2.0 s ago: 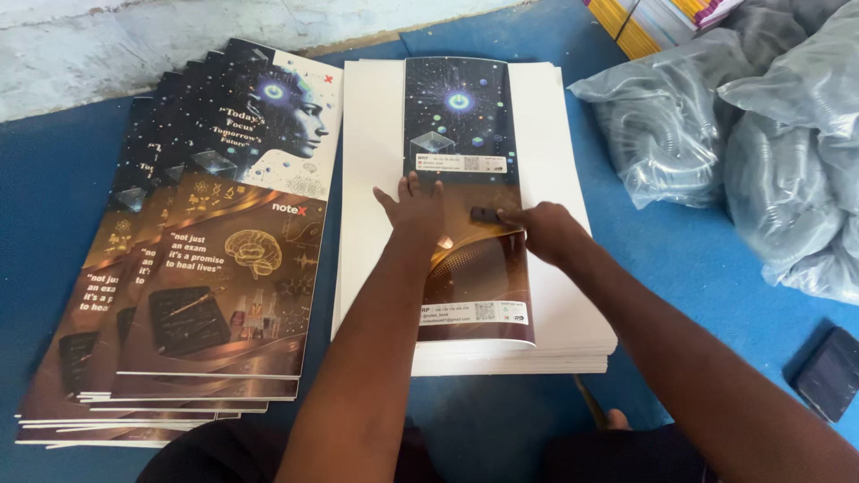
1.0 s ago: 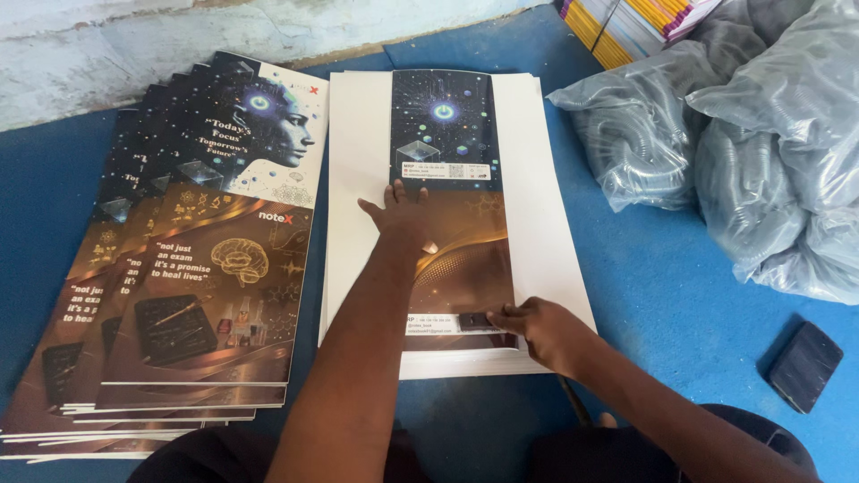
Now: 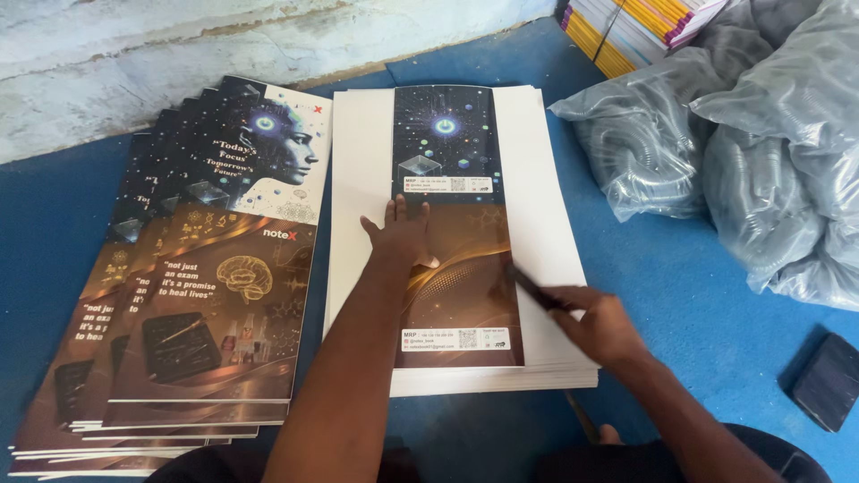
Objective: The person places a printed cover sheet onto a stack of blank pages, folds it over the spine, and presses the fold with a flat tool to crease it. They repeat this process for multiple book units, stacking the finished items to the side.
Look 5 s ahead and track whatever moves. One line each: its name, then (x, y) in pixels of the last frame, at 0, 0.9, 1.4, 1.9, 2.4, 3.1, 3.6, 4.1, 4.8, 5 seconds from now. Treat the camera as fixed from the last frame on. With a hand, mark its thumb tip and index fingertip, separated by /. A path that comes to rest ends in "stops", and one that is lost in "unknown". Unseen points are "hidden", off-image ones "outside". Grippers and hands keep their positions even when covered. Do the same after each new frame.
flat dark brown creasing tool: (536, 291) (598, 288) stops
printed notebook cover with pages: (452, 221) (452, 219) (452, 224) (443, 218) (410, 182) (251, 209) (220, 226) (226, 230) stops
left hand: (437, 268)/(425, 202) (427, 257)/(414, 229) (486, 264)/(448, 247) (525, 256)/(459, 208) (430, 223)/(430, 219) (209, 221)/(226, 188) (158, 262)/(158, 223) (214, 290)/(168, 241) (330, 266)/(325, 267) (334, 266)/(328, 257)
right hand: (553, 317)/(546, 293) (547, 274)/(564, 253) (520, 273)/(530, 267) (567, 241)/(499, 263) (560, 242)/(499, 266) (516, 278)/(534, 261) (532, 287)/(576, 278) stops

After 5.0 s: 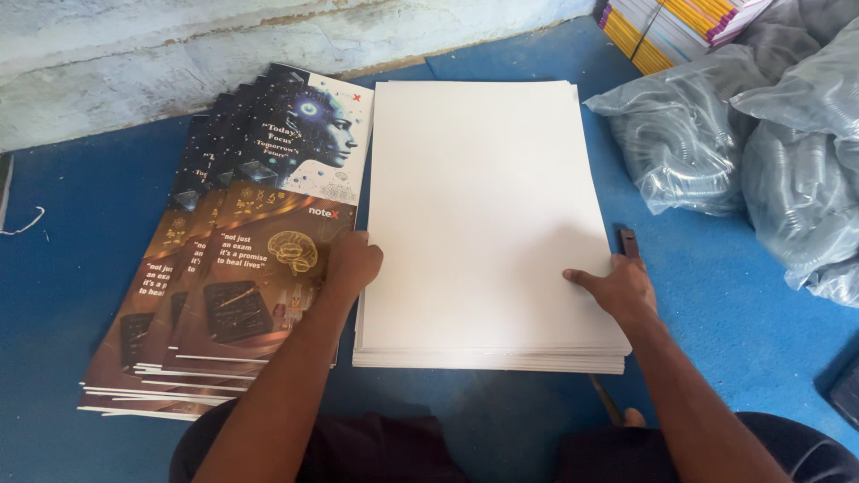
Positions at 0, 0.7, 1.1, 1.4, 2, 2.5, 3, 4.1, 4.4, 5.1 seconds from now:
printed notebook cover with pages: (482, 217) (480, 218) (485, 212) (483, 210) (508, 208) (540, 214) (529, 213) (516, 196) (507, 195) (499, 201)
left hand: (371, 247)/(366, 239) (378, 235)/(360, 223) (384, 227)/(376, 236) (377, 226)/(367, 232) (394, 220)/(387, 227) (428, 227)/(417, 228) (446, 233)/(434, 216) (470, 196)/(463, 216) (467, 202)/(453, 215) (457, 212)/(436, 218)
right hand: (563, 276)/(608, 271) (571, 270)/(605, 270) (584, 262)/(603, 270) (589, 262)/(610, 253) (624, 245)/(631, 230) (661, 223)/(661, 213) (610, 201)/(616, 185) (477, 249)/(471, 225) (489, 238)/(488, 222) (506, 201)/(537, 161)

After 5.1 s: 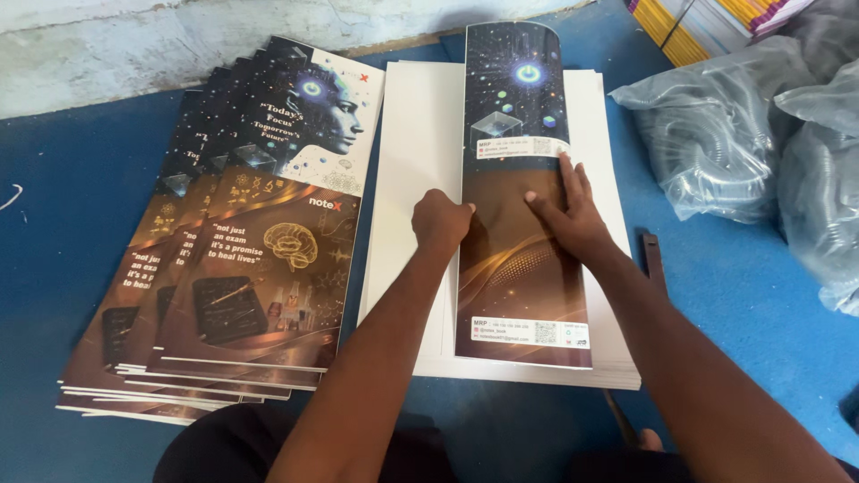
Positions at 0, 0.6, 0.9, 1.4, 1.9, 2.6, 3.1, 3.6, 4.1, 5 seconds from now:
flat dark brown creasing tool: (655, 268) (655, 268) (655, 268) (655, 268) (655, 268) (655, 268) (655, 268) (673, 270) (671, 268) (544, 221)
printed notebook cover with pages: (519, 196) (515, 202) (514, 203) (513, 205) (514, 205) (514, 204) (505, 202) stops
left hand: (473, 207)/(449, 211) (460, 217)/(444, 213) (450, 215)/(443, 214) (445, 210)/(442, 205) (469, 216)/(470, 210) (510, 257)/(496, 187) (496, 258)/(493, 190) (490, 263)/(487, 193) stops
right hand: (531, 199)/(565, 155) (516, 207)/(557, 160) (513, 209)/(555, 164) (511, 210)/(551, 163) (512, 213)/(547, 169) (511, 220)/(542, 182) (562, 204)/(570, 181) (642, 247)/(649, 223) (656, 272)/(665, 235) (567, 235)/(536, 224)

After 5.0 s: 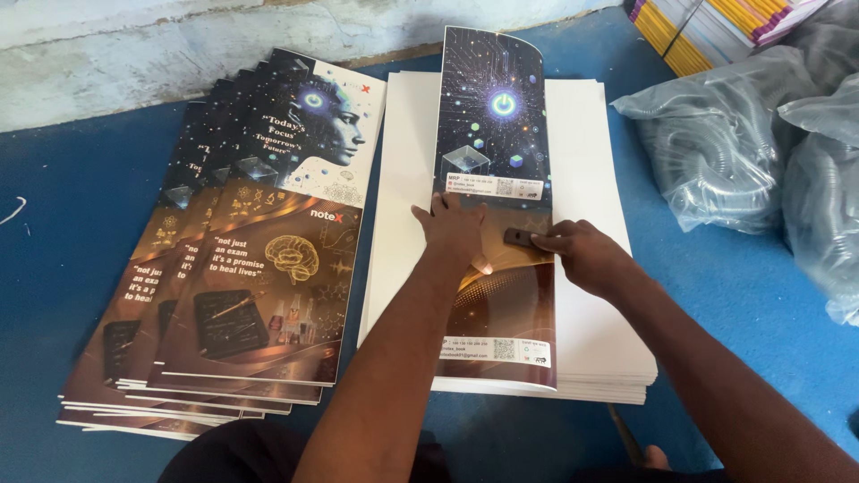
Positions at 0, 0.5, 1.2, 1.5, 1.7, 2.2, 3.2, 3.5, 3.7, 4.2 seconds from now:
flat dark brown creasing tool: (529, 240) (531, 217) (523, 164) (521, 135) (518, 119) (516, 87) (515, 122) (512, 152) (513, 167) (517, 209)
left hand: (485, 276)/(480, 205) (487, 274)/(481, 203) (488, 274)/(482, 202) (489, 272)/(481, 200) (487, 273)/(481, 201) (487, 271)/(480, 200) (486, 267)/(477, 197) (488, 263)/(477, 192) stops
right hand: (562, 247)/(532, 236) (568, 235)/(537, 220) (562, 188)/(537, 175) (558, 163)/(535, 152) (558, 151)/(534, 138) (560, 123)/(533, 107) (564, 152)/(536, 136) (562, 175)/(528, 158) (562, 189)/(529, 173) (560, 227)/(530, 210)

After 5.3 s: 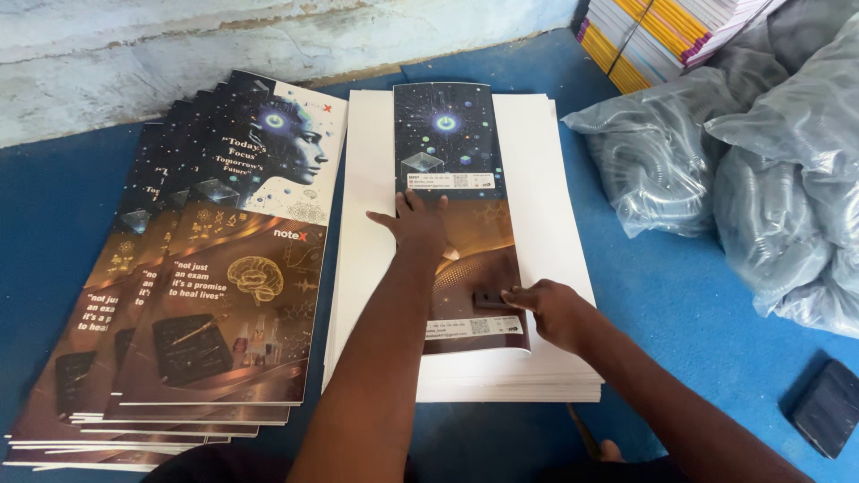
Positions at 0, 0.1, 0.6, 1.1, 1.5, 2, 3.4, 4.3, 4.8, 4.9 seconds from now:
flat dark brown creasing tool: (495, 301) (496, 308) (504, 345) (519, 379) (612, 280) (635, 292) (666, 388) stops
printed notebook cover with pages: (455, 211) (455, 212) (458, 215) (458, 216) (458, 217) (457, 224) (431, 189) (255, 212) (232, 220) (232, 220)
left hand: (457, 259)/(442, 196) (458, 260)/(442, 197) (456, 260)/(443, 195) (453, 263)/(443, 199) (450, 256)/(447, 210) (442, 252)/(444, 236) (462, 216)/(451, 172) (202, 209)/(200, 170) (188, 251)/(190, 212) (202, 266)/(191, 224)
right hand: (541, 314)/(501, 291) (541, 323)/(504, 300) (551, 358)/(505, 332) (555, 382)/(511, 360) (614, 300)/(611, 272) (632, 304)/(624, 287) (507, 305)/(505, 270) (504, 294)/(505, 278) stops

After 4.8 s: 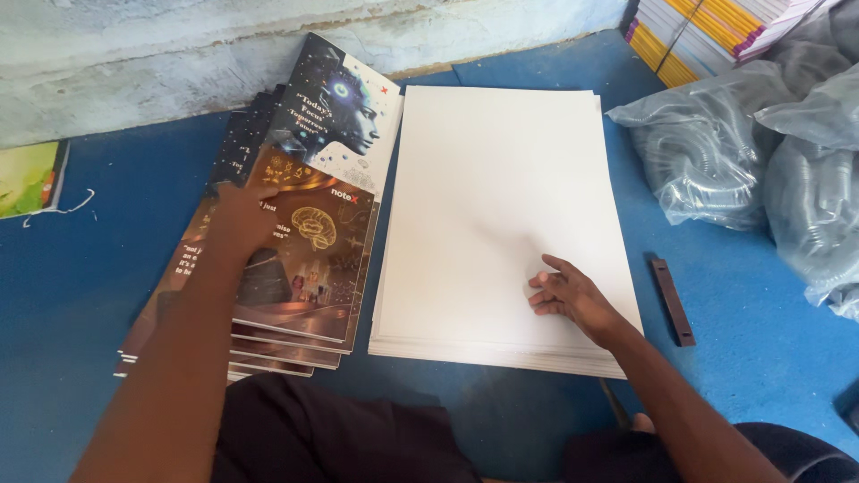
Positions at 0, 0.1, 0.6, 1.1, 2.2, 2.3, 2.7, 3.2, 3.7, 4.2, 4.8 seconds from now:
printed notebook cover with pages: (501, 221) (501, 221) (501, 221) (501, 221) (516, 211) (516, 213) (543, 212) (565, 214) (555, 216) (558, 202) (532, 193)
left hand: (272, 216)/(275, 185) (281, 231)/(275, 195) (346, 241)/(341, 226) (410, 271)/(387, 236) (402, 241)/(400, 251) (405, 244)/(399, 256) (430, 254)/(410, 259) (466, 260)/(450, 265) (464, 259)/(455, 261) (461, 255)/(459, 251) (485, 217)/(470, 235)
right hand: (542, 271)/(547, 261) (542, 271)/(546, 261) (544, 282)/(553, 262) (591, 282)/(633, 269) (642, 255)/(637, 251) (642, 257)/(640, 251) (667, 236)/(663, 227) (661, 220)/(668, 213) (585, 242)/(601, 219) (535, 260)/(537, 227) (496, 276)/(490, 243)

